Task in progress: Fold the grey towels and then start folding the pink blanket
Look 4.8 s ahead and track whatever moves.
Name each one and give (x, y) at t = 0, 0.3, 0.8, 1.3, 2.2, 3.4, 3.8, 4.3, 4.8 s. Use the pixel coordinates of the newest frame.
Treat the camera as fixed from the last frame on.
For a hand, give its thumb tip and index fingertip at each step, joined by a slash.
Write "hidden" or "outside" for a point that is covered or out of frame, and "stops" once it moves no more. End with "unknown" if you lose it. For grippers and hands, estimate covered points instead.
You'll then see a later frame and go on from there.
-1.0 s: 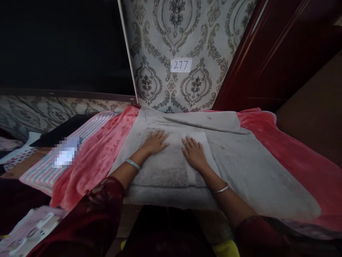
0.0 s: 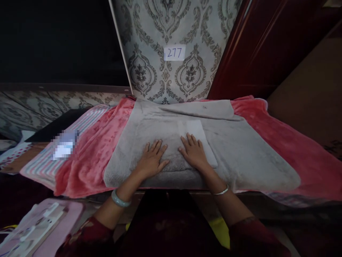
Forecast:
left hand: (168, 161)/(166, 146) (154, 157)/(147, 144) (175, 172)/(180, 157) (175, 175)/(182, 160) (163, 178)/(166, 161) (153, 178)/(154, 163) (151, 176)/(153, 163) (145, 169)/(149, 156) (176, 139)/(180, 131)
right hand: (179, 148)/(181, 138) (179, 148)/(181, 138) (175, 142)/(169, 135) (164, 128)/(163, 123) (145, 141)/(140, 134) (139, 149)/(133, 143) (137, 130)/(135, 126) (151, 162)/(144, 151) (158, 179)/(148, 164)

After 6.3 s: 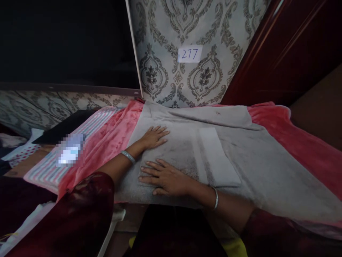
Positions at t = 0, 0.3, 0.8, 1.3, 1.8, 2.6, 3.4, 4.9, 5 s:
left hand: (166, 141)/(169, 132) (164, 132)/(165, 127) (184, 144)/(189, 137) (191, 139)/(191, 130) (188, 131)/(188, 123) (183, 144)/(181, 134) (184, 145)/(181, 134) (177, 169)/(173, 153) (175, 170)/(173, 155)
right hand: (151, 196)/(140, 181) (150, 195)/(139, 180) (175, 191)/(165, 175) (179, 201)/(169, 178) (180, 196)/(171, 174) (198, 151)/(201, 140) (199, 133)/(202, 127) (191, 186)/(188, 166) (191, 182)/(188, 165)

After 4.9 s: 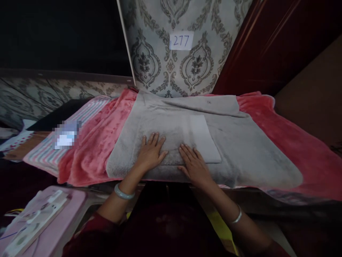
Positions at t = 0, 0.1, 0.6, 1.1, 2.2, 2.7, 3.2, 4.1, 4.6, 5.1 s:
small folded grey towel: (176, 138) (176, 138) (176, 138) (176, 138) (176, 138) (176, 138) (176, 138) (176, 138) (174, 137) (177, 117)
left hand: (167, 151)/(164, 138) (165, 151)/(164, 139) (150, 155)/(148, 142) (157, 167)/(161, 157) (161, 164)/(165, 155) (184, 171)/(186, 157) (182, 169)/(186, 156) (125, 153)/(143, 140) (140, 136)/(146, 132) (138, 96)/(138, 99)
right hand: (179, 164)/(177, 148) (179, 161)/(177, 147) (161, 158)/(157, 145) (144, 140)/(138, 133) (152, 134)/(149, 124) (165, 123)/(162, 117) (171, 123)/(169, 115) (216, 155)/(209, 138) (206, 144)/(200, 136) (220, 105)/(216, 107)

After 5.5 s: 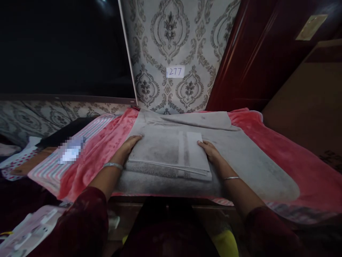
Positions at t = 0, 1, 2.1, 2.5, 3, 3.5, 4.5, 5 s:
left hand: (146, 136)/(143, 139) (140, 145)/(137, 139) (157, 154)/(154, 144) (181, 177)/(182, 161) (179, 178)/(182, 164) (168, 174)/(168, 161) (158, 174)/(159, 163) (154, 174)/(154, 164)
right hand: (196, 142)/(195, 143) (199, 149)/(201, 141) (190, 143)/(190, 135) (168, 151)/(162, 144) (168, 134)/(166, 130) (159, 144)/(154, 137) (147, 139)/(144, 133) (136, 143)/(134, 138)

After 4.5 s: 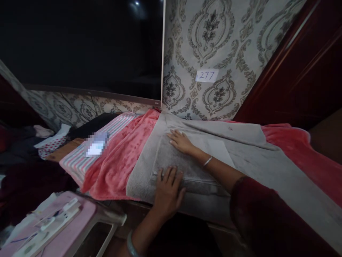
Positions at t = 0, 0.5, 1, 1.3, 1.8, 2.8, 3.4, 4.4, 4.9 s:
left hand: (181, 186)/(183, 173) (176, 185)/(177, 173) (178, 188)/(177, 174) (178, 187)/(177, 173) (177, 162)/(175, 151) (165, 147)/(161, 146) (163, 146)/(158, 142) (183, 141)/(180, 136) (178, 151)/(175, 142)
right hand: (169, 143)/(166, 136) (157, 145)/(155, 140) (158, 137)/(157, 130) (176, 154)/(174, 143) (186, 162)/(186, 151) (228, 162)/(226, 160) (226, 166)/(223, 161) (197, 146)/(198, 140) (201, 154)/(202, 146)

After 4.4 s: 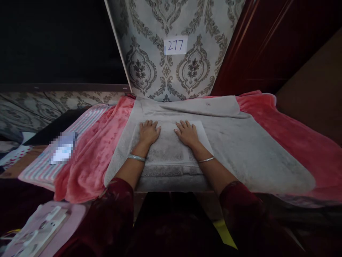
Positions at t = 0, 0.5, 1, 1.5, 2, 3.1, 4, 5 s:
left hand: (160, 127)/(157, 122) (154, 138)/(152, 130) (152, 156)/(149, 143) (137, 162)/(138, 152) (159, 167)/(160, 154) (127, 173)/(136, 158) (119, 170)/(132, 155) (116, 141)/(121, 134)
right hand: (174, 130)/(175, 123) (179, 137)/(179, 129) (182, 155)/(181, 143) (204, 160)/(203, 146) (170, 173)/(167, 157) (211, 170)/(201, 153) (214, 168)/(207, 148) (221, 141)/(217, 136)

